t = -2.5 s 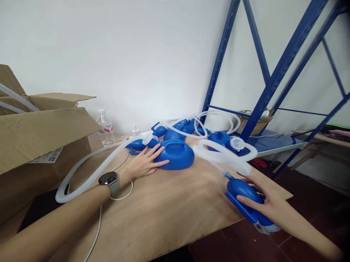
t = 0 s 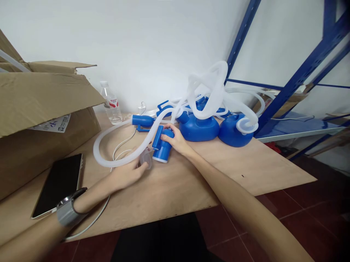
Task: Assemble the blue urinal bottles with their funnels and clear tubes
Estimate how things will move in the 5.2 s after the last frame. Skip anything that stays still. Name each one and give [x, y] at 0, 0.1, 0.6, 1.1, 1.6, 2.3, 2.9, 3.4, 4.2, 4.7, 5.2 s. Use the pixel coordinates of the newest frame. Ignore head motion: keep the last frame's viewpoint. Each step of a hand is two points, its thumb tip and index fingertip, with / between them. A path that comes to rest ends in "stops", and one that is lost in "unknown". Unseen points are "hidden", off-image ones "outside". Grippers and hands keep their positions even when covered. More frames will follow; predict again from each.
blue funnel with handle: [162, 144] [163, 144] [160, 148] [164, 144] [161, 147] [147, 159] [157, 139] stops
coiled clear tube with cap: [208, 91] [207, 92] [203, 97] [199, 101] [201, 99] [199, 109] [209, 116] [210, 110] [209, 111] [213, 108] [205, 103]
round clear lid with strap: [146, 159] [146, 162] [135, 177] [139, 169] [145, 171] [143, 172] stops
white plastic ring: [160, 160] [159, 160] [158, 164] [162, 160] [158, 163] [140, 179] [146, 146] [148, 148] stops
left hand: [152, 160]/[154, 148] [151, 158]/[152, 149] [156, 152]/[146, 162] [150, 148]/[148, 148] [148, 158]/[146, 159] [143, 144]/[145, 145] [150, 148]/[143, 147] [153, 155]/[152, 155] [153, 156]/[150, 158] stops
right hand: [159, 136]/[163, 130] [159, 135]/[162, 130] [157, 135]/[160, 133] [162, 129]/[161, 128] [157, 135]/[159, 132] [147, 146]/[147, 138] [161, 126]/[160, 127] [161, 126]/[161, 127] [160, 127]/[159, 130] [159, 126]/[158, 129] [157, 125]/[156, 128]

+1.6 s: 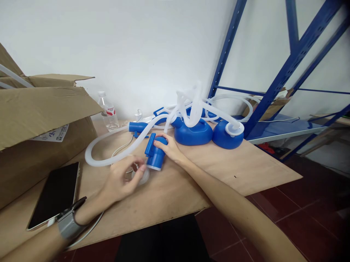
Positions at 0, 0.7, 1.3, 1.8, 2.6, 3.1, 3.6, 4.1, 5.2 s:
blue funnel with handle: [157, 152] [143, 164] [152, 145] [154, 145] [153, 147] [151, 146] [151, 145] [151, 146] [158, 145]
coiled clear tube with cap: [191, 106] [190, 115] [201, 121] [201, 116] [200, 117] [204, 114] [197, 109] [198, 115] [198, 114]
white plastic ring: [154, 167] [137, 183] [142, 152] [144, 154] [144, 156] [142, 157] [143, 156] [142, 155] [149, 174]
left hand: [144, 163]/[142, 164] [140, 150]/[142, 151] [145, 153]/[139, 153] [149, 161]/[148, 161] [149, 161]/[147, 164] [150, 162]/[145, 166] [151, 160]/[146, 164] [151, 159]/[142, 163] [154, 172]/[152, 156]
right hand: [153, 141]/[155, 138] [143, 152]/[143, 144] [157, 132]/[156, 133] [156, 132]/[157, 134] [155, 134]/[154, 136] [154, 133]/[154, 135] [152, 132]/[152, 134] [154, 133]/[154, 135] [161, 131]/[161, 128]

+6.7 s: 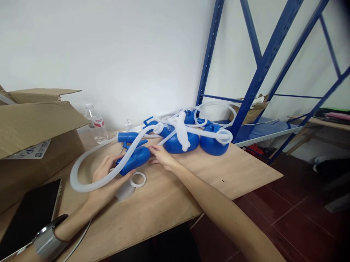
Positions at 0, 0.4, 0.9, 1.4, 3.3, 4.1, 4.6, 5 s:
blue funnel with handle: [134, 159] [132, 154] [131, 156] [133, 155] [131, 167] [105, 213] [115, 145] [122, 148]
coiled clear tube with cap: [182, 130] [173, 119] [165, 119] [174, 116] [173, 114] [160, 130] [165, 146] [165, 146]
blue urinal bottle: [214, 141] [214, 141] [214, 141] [214, 141] [214, 141] [214, 141] [214, 141] [209, 146]
left hand: [135, 167]/[126, 159] [129, 161]/[121, 162] [124, 158]/[120, 165] [131, 161]/[123, 159] [121, 165]/[128, 167] [103, 175]/[116, 176] [108, 152]/[117, 155] [113, 155]/[123, 157]
right hand: [146, 146]/[145, 150] [147, 139]/[145, 144] [149, 137]/[147, 143] [151, 135]/[151, 140] [170, 130]/[166, 127] [148, 166]/[151, 141] [219, 162]/[213, 153] [207, 154]/[208, 133]

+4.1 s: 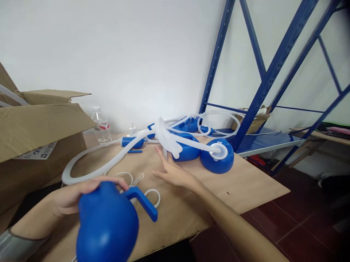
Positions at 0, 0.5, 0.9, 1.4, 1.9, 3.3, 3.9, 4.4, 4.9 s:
blue funnel with handle: [108, 222] [120, 150] [126, 153] [126, 152] [127, 154] [135, 165] [139, 174] stops
coiled clear tube with cap: [167, 138] [174, 154] [174, 154] [161, 157] [167, 151] [159, 143] [138, 150] [139, 156] [139, 156]
blue urinal bottle: [217, 156] [217, 156] [216, 157] [213, 165] [211, 167] [212, 166] [212, 166] [212, 164] [210, 165]
white plastic ring: hidden hidden hidden hidden [199, 157] [199, 157] [199, 157] [195, 157] [190, 156]
left hand: [109, 181]/[121, 182] [113, 157]/[122, 159] [118, 160]/[127, 162] [115, 157]/[124, 160] [118, 157]/[124, 162] [126, 159]/[129, 167] [138, 171]/[135, 168] [137, 169]/[133, 172] [136, 172]/[130, 173]
right hand: [152, 173]/[156, 146] [226, 174]/[220, 164] [212, 164]/[213, 142] [192, 165]/[198, 149] [193, 150]/[196, 143] [177, 145]/[179, 139] [157, 152]/[160, 131] [193, 165]/[196, 164] [187, 161]/[191, 163]

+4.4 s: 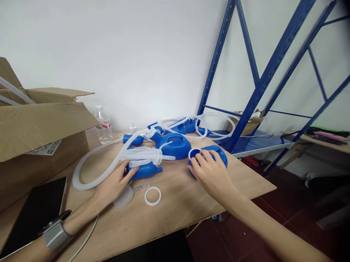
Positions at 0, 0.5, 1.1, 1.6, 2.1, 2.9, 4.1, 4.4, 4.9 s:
blue urinal bottle: [209, 162] [207, 162] [203, 164] [203, 164] [203, 164] [202, 165] [205, 166] [206, 164] [204, 160]
white plastic ring: [195, 154] [190, 154] [187, 155] [188, 155] [194, 156] [194, 154] [218, 141] [234, 133] [140, 187]
left hand: [139, 166]/[135, 169] [138, 169]/[133, 170] [137, 168]/[134, 166] [186, 168]/[184, 165] [192, 164]/[181, 163] [191, 163]/[184, 162] [194, 153]/[185, 156] [191, 144]/[175, 144] [140, 194]/[133, 199]
right hand: [192, 163]/[194, 162] [186, 160]/[190, 161] [186, 164]/[187, 150] [181, 162]/[184, 152] [181, 162]/[184, 157] [180, 162]/[185, 159] [176, 162]/[183, 154] [181, 159]/[187, 152] [179, 157]/[187, 136]

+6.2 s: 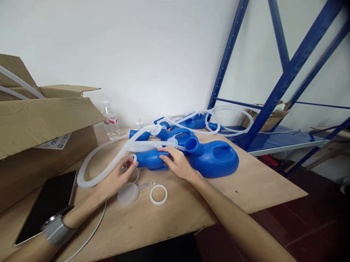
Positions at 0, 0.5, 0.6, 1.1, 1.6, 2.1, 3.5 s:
blue funnel with handle: [151, 158] [157, 159] [158, 157] [151, 157] [156, 152] [161, 150] [160, 152]
white plastic ring: [133, 160] [137, 167] [138, 168] [129, 159] [132, 167] [144, 150] [141, 151]
left hand: [138, 162]/[134, 167] [144, 169]/[136, 175] [144, 172]/[135, 176] [137, 162]/[132, 164] [139, 177]/[138, 176] [147, 157]/[147, 158] [147, 158]/[143, 141]
right hand: [159, 156]/[156, 151] [171, 141]/[168, 147] [174, 139]/[169, 146] [168, 140]/[163, 136] [164, 147]/[160, 140] [167, 144]/[163, 138] [161, 152]/[163, 140]

